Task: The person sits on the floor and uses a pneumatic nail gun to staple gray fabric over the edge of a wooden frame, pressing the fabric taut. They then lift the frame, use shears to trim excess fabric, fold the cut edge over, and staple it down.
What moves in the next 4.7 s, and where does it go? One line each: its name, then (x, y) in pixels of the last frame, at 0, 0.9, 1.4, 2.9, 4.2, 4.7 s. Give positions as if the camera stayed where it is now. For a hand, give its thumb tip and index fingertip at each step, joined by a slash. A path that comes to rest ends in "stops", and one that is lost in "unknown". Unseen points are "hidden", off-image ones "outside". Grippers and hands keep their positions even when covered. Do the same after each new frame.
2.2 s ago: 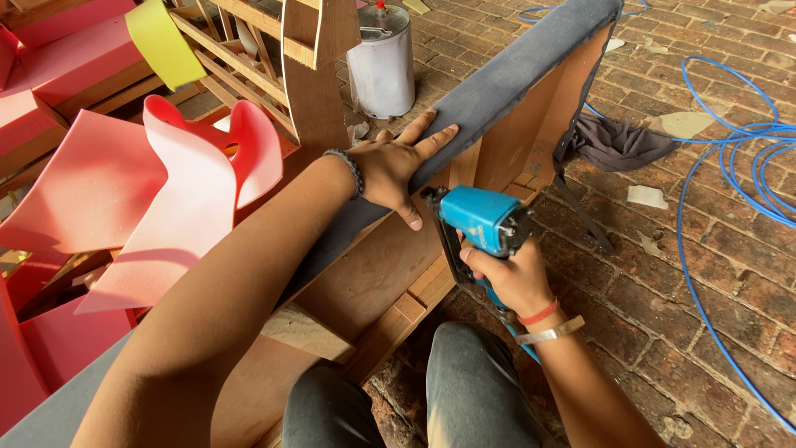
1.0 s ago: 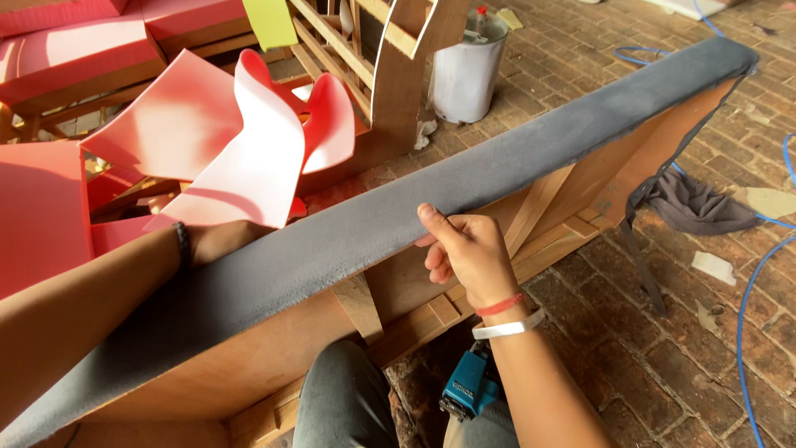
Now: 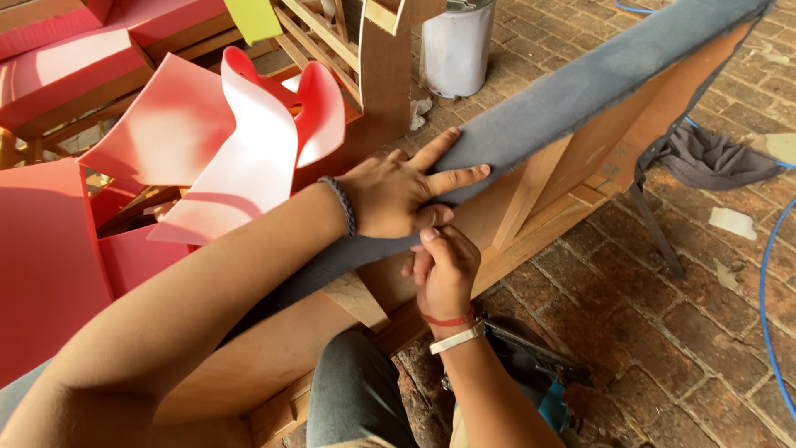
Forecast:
blue pneumatic staple gun: (537, 371) (558, 261) (551, 244) (467, 358) (505, 372) (470, 318)
wooden frame covered with gray fabric: (423, 236) (442, 234) (435, 241) (383, 250) (385, 246) (392, 260)
left hand: (446, 216)/(483, 169) (435, 220)/(489, 164) (434, 221)/(489, 161) (180, 246)/(201, 270) (352, 265)/(392, 200) (352, 271)/(398, 206)
right hand: (430, 228)/(422, 246) (535, 282)/(537, 259) (525, 260)/(522, 235) (477, 368)/(469, 339) (380, 323)/(386, 325) (470, 341)/(485, 312)

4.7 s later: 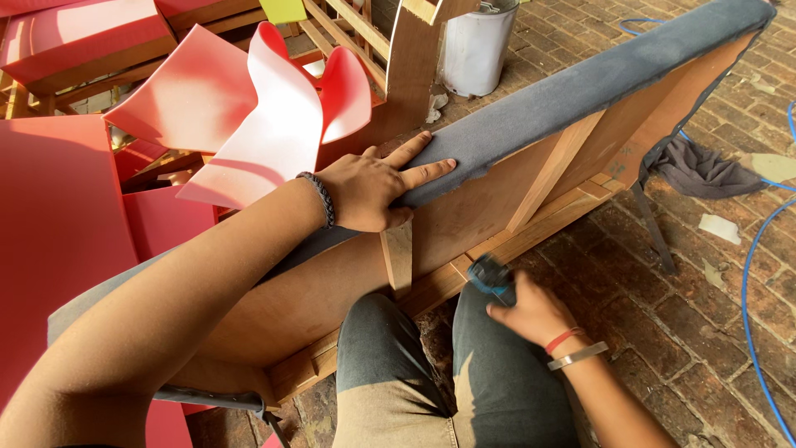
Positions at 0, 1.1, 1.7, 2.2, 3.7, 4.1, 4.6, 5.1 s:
blue pneumatic staple gun: (498, 284) (473, 253) (486, 308) (503, 307) (469, 299) (428, 289) (309, 318) (270, 331)
wooden frame covered with gray fabric: (448, 212) (445, 203) (439, 209) (421, 205) (391, 210) (386, 219) (381, 223) (373, 221)
left hand: (409, 220)/(458, 163) (382, 231)/(458, 161) (393, 227)/(453, 151) (206, 209)/(218, 216) (261, 266)/(242, 187) (260, 274)/(244, 190) (254, 282)/(246, 186) (177, 257)/(172, 217)
right hand: (491, 308)/(505, 284) (448, 273)/(459, 268) (488, 334)/(489, 295) (405, 307)/(395, 283) (476, 341)/(490, 279) (433, 318)/(440, 298) (304, 340)/(315, 341) (285, 353)/(278, 343)

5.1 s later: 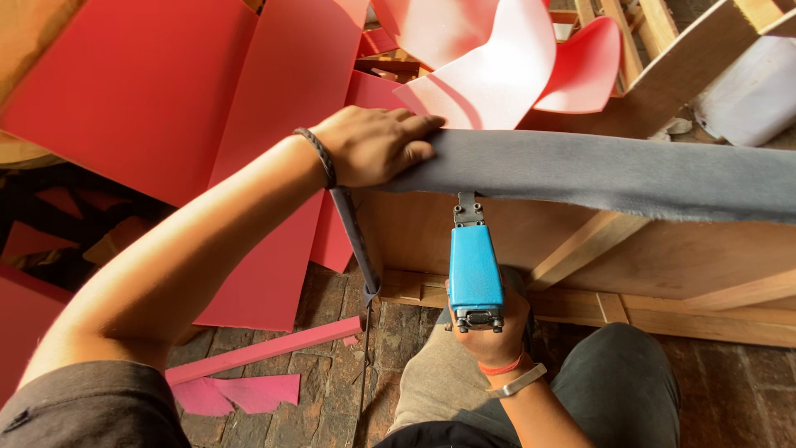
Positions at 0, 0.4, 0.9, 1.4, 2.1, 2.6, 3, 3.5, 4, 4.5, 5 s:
blue pneumatic staple gun: (474, 268) (429, 262) (371, 256) (526, 304) (678, 395) (678, 395) (678, 395) (610, 339) (714, 313) (644, 304) (572, 294)
wooden frame covered with gray fabric: (634, 230) (618, 233) (596, 225) (621, 231) (665, 237) (663, 239) (687, 238) (706, 250) (709, 241) (703, 251) (686, 248)
left hand: (432, 154)/(438, 116) (431, 145)/(442, 111) (401, 113)/(414, 102) (421, 123)/(400, 138) (526, 141)/(531, 147) (595, 170)/(620, 144) (583, 229)/(669, 184) (569, 227)/(666, 180) (557, 223)/(665, 184) (535, 214)/(661, 175) (580, 144)/(610, 150)
right hand: (452, 289)/(454, 278) (424, 281)/(435, 242) (373, 271)/(392, 235) (532, 332)/(540, 286) (596, 259)/(564, 241) (586, 221)/(566, 232) (540, 296)/(540, 291) (585, 358)/(616, 332) (627, 310)/(640, 313) (567, 298)/(573, 312) (511, 293)/(529, 276)

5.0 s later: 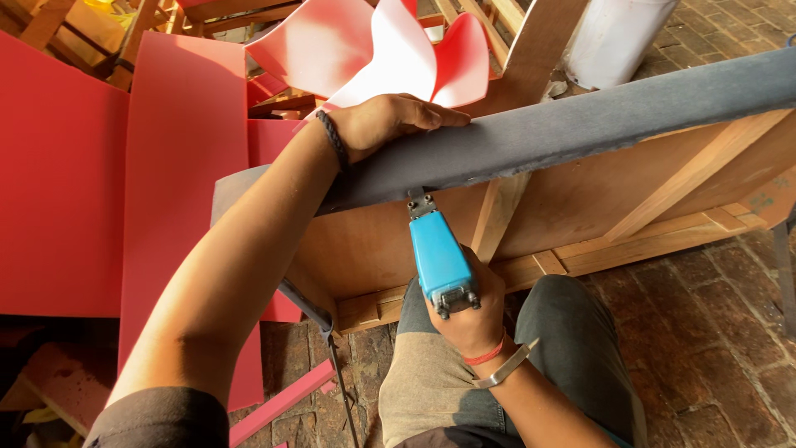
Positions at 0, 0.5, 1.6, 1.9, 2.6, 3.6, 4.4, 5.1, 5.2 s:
blue pneumatic staple gun: (439, 258) (381, 269) (763, 248) outside hidden hidden hidden hidden hidden
wooden frame covered with gray fabric: (547, 187) (540, 183) (548, 209) (592, 208) (593, 235) (639, 192) (616, 237) (615, 224) (615, 224)
left hand: (435, 127)/(465, 124) (422, 109)/(456, 108) (592, 185)/(653, 83) (596, 196)/(641, 108) (542, 234)/(519, 186) (552, 188)/(528, 176) (414, 254)/(433, 251) (653, 420)/(658, 419) outside
right hand: (427, 276)/(436, 255) (393, 286)/(405, 240) (688, 273)/(709, 285) (748, 269)/(765, 280) outside outside unknown

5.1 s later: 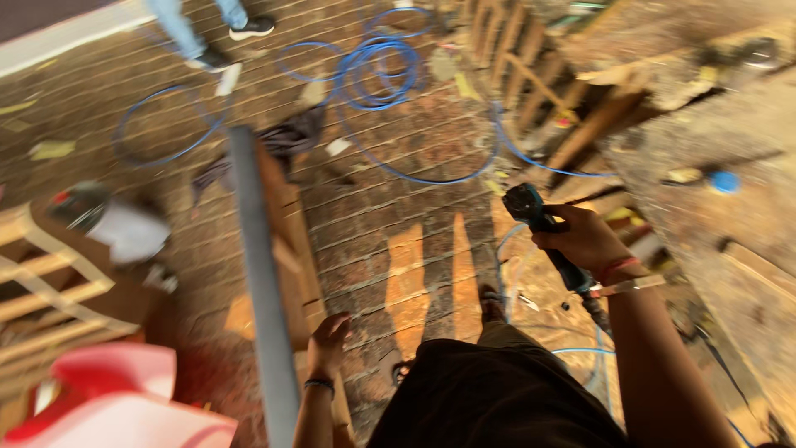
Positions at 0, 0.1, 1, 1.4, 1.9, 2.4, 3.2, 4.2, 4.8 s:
blue pneumatic staple gun: (541, 230) (585, 229) (688, 218) (684, 180) hidden hidden hidden hidden hidden
wooden frame covered with gray fabric: (274, 292) (274, 292) (274, 292) (274, 292) (274, 292) (274, 292) (260, 308) (279, 315) (281, 312)
left hand: (346, 323)/(347, 316) (366, 308)/(368, 303) (478, 256)/(473, 252) (426, 265)/(417, 259) (302, 321)/(302, 317) (277, 314)/(276, 316) (247, 250)/(249, 257) (261, 294)/(282, 314) (253, 322)/(264, 322)
right hand: (535, 239)/(536, 215) (568, 238)/(572, 216) (646, 235)/(658, 230) (483, 179)/(474, 170) (332, 260)/(313, 253) (261, 239)/(245, 234) (233, 208)/(237, 210) (225, 196)/(240, 200) (228, 190)/(239, 195)

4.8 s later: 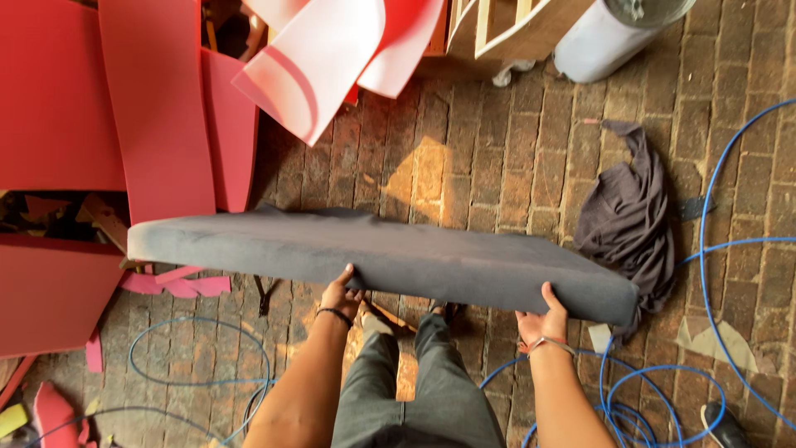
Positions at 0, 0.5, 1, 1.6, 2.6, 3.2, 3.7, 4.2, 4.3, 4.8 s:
wooden frame covered with gray fabric: (379, 259) (407, 216) (486, 197) (525, 333) (299, 387) (213, 361) (280, 401) (237, 402) (201, 412) (200, 398)
left hand: (349, 260)/(354, 262) (341, 205)/(347, 207) (299, 225)/(308, 233) (308, 322)/(325, 320) outside outside outside outside outside outside
right hand: (546, 280)/(542, 278) (598, 214)/(595, 210) unknown

